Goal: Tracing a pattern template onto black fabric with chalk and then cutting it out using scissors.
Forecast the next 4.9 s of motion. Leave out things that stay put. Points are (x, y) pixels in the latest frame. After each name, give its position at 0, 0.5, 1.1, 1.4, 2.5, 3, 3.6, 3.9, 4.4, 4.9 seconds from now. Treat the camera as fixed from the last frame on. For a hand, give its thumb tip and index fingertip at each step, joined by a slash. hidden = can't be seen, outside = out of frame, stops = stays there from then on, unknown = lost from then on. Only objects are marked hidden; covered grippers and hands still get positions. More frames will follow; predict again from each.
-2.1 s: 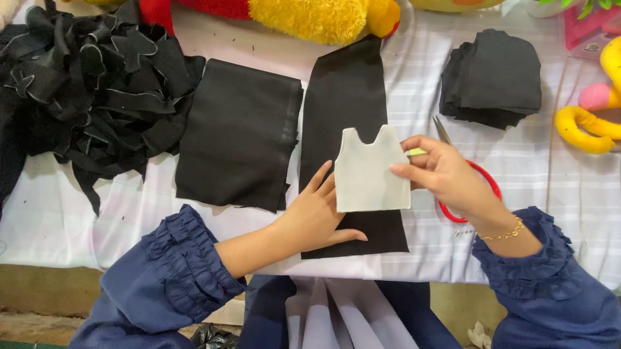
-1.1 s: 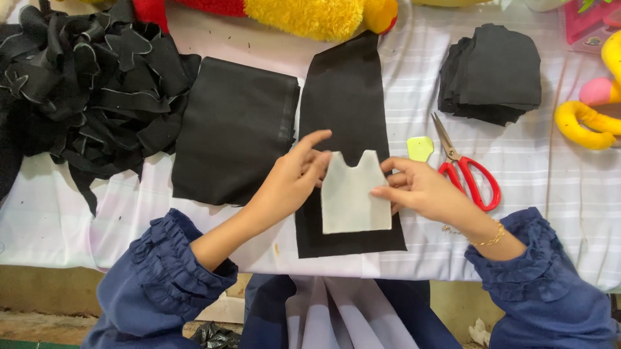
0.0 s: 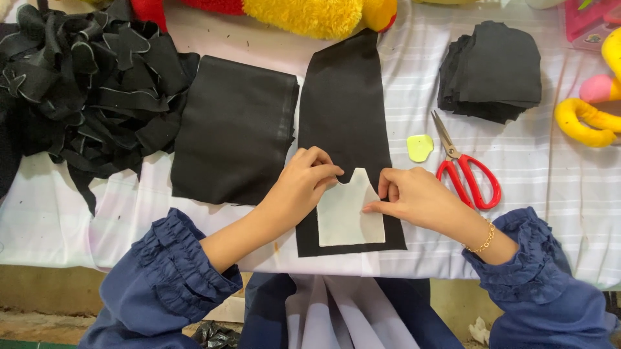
yellow tailor's chalk: (419, 147) (418, 146) (378, 159) (373, 158) (383, 165) (356, 160) (366, 156) (354, 172) (350, 179) (344, 177)
left hand: (332, 179)/(339, 174) (333, 190)/(338, 205) (368, 240)/(370, 197) (367, 240)/(371, 195) (367, 240)/(373, 195) (366, 238)/(373, 193) (367, 235)/(373, 193) (367, 233)/(382, 197) stops
right hand: (367, 208)/(383, 200) (417, 158)/(431, 140) (379, 160)/(385, 172) (374, 158)/(380, 176) (378, 172)/(384, 171) (355, 164)/(350, 160) (367, 161)/(360, 150) (363, 165)/(353, 169) (358, 174)/(352, 181) (350, 179)/(339, 179)

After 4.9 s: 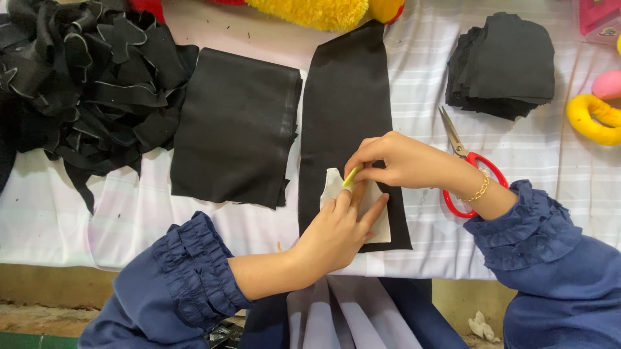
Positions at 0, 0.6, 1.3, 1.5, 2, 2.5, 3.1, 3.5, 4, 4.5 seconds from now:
yellow tailor's chalk: (350, 176) (367, 155) (344, 157) (343, 157) (347, 170) (344, 170) (324, 161) (334, 161) (324, 175) (320, 199)
left hand: (373, 234)/(390, 195) (367, 232)/(358, 202) (370, 229)/(340, 194) (369, 228)/(341, 194) (368, 229)/(342, 192) (369, 229)/(342, 196) (371, 228)/(343, 193) (370, 231)/(343, 192) (370, 229)/(349, 195) (371, 227)/(351, 193)
right hand: (356, 178)/(344, 177) (366, 154)/(363, 154) (339, 151)/(349, 170) (338, 150)/(359, 171) (342, 167)/(370, 178) (346, 171)/(367, 176) (321, 164)/(323, 162) (332, 161)/(343, 163) (361, 158)/(336, 171) (351, 180)/(342, 198)

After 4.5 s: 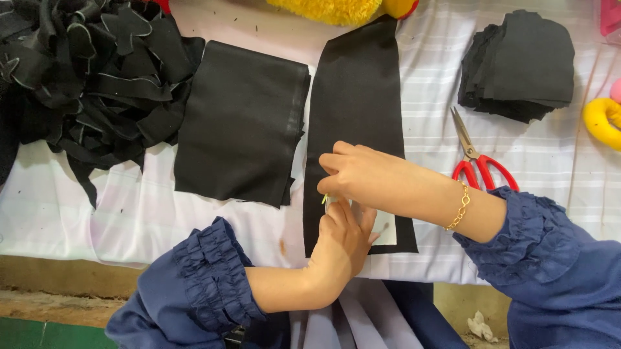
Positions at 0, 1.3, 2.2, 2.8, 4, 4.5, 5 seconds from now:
yellow tailor's chalk: (325, 199) (400, 187) (403, 190) (406, 221) (401, 225) (336, 201) (325, 206)
left hand: (376, 228)/(357, 193) (382, 236)/(384, 197) (381, 236)/(385, 198) (381, 235)/(384, 199) (365, 230)/(378, 198) (369, 247)/(374, 206) (406, 249)/(365, 215)
right hand: (358, 180)/(348, 198) (396, 185)/(395, 181) (399, 188)/(400, 191) (403, 218)/(402, 223) (398, 223)/(389, 224) (365, 184)/(342, 198) (354, 181)/(348, 201)

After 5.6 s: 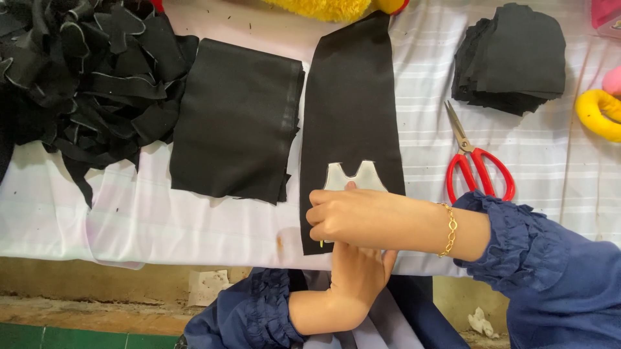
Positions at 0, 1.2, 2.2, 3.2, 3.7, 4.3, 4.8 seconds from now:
yellow tailor's chalk: (321, 242) (364, 170) (352, 235) (333, 247) (338, 245) (322, 246) (359, 243)
left hand: (394, 244)/(367, 209) (402, 239)/(371, 188) (335, 230)/(362, 215) (338, 226)/(362, 215) (340, 228)/(361, 217) (333, 222)/(370, 219) (337, 232)/(368, 222)
right hand: (349, 221)/(350, 236) (364, 163)/(367, 172) (374, 235)/(354, 228) (344, 246)/(340, 249) (345, 241)/(331, 239) (323, 251)/(322, 243) (364, 244)/(361, 241)

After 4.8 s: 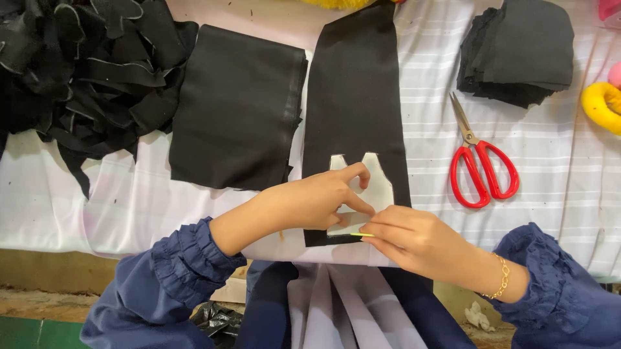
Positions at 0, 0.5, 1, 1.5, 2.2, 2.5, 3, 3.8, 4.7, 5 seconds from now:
white vest-shaped pattern template: (363, 195) (363, 195) (363, 195) (363, 195) (390, 144) (442, 103) stops
yellow tailor's chalk: (361, 235) (354, 236) (387, 234) (433, 160) (441, 128) (441, 128) (441, 128) hidden hidden hidden
red-handled scissors: (474, 146) (474, 146) (474, 146) (474, 146) (474, 146) (473, 144) (480, 146) (461, 155) (464, 106) (436, 115)
long black fabric strip: (354, 123) (354, 123) (354, 123) (354, 123) (354, 123) (352, 125) (358, 120) (377, 105) (393, 119) (379, 114)
left hand: (339, 224)/(370, 214) (342, 231)/(372, 215) (340, 223)/(381, 216) (342, 231)/(376, 202) (374, 201)/(383, 179) (336, 174)/(300, 176) (348, 157)/(341, 137) (333, 90)/(351, 75) (392, 136)/(398, 110) (378, 139)/(390, 132)
right hand: (367, 236)/(364, 232) (360, 237)/(358, 232) (398, 240)/(391, 229) (433, 160)/(429, 147) (416, 162)/(408, 134) (464, 171)/(466, 153) (489, 184)/(474, 140) (472, 176)/(455, 146) (416, 124)/(431, 88) (400, 127)/(412, 98)

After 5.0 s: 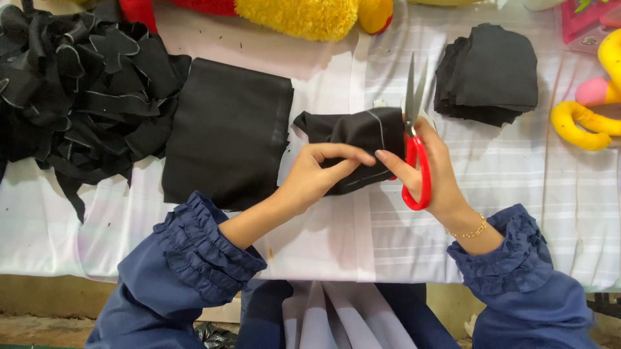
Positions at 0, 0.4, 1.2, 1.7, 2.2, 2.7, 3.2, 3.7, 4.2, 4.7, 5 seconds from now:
red-handled scissors: (412, 139) (398, 155) (381, 186) (380, 183) (380, 189) (382, 189) (381, 189) (382, 190) (379, 196) stops
long black fabric strip: (357, 141) (354, 141) (328, 107) (337, 118) (327, 114) (336, 114) (335, 115) (335, 114) (331, 118) (335, 125) (346, 130)
left hand: (361, 161)/(372, 155) (362, 159)/(372, 145) (332, 129)/(317, 88) (344, 147)/(331, 106) (335, 137)/(321, 93) (349, 150)/(338, 97) (348, 151)/(337, 97) (348, 150)/(334, 94) (338, 141)/(328, 98) (344, 149)/(330, 101) (356, 160)/(344, 112)
right hand: (382, 149)/(391, 122) (377, 169)/(380, 148) (375, 198)/(357, 200) (377, 182)/(352, 191) (385, 194)/(353, 201) (378, 199)/(359, 203) (376, 192)/(365, 207) (375, 188)/(373, 215) (384, 202)/(355, 213) (382, 211)/(353, 215) (387, 210)/(359, 216)

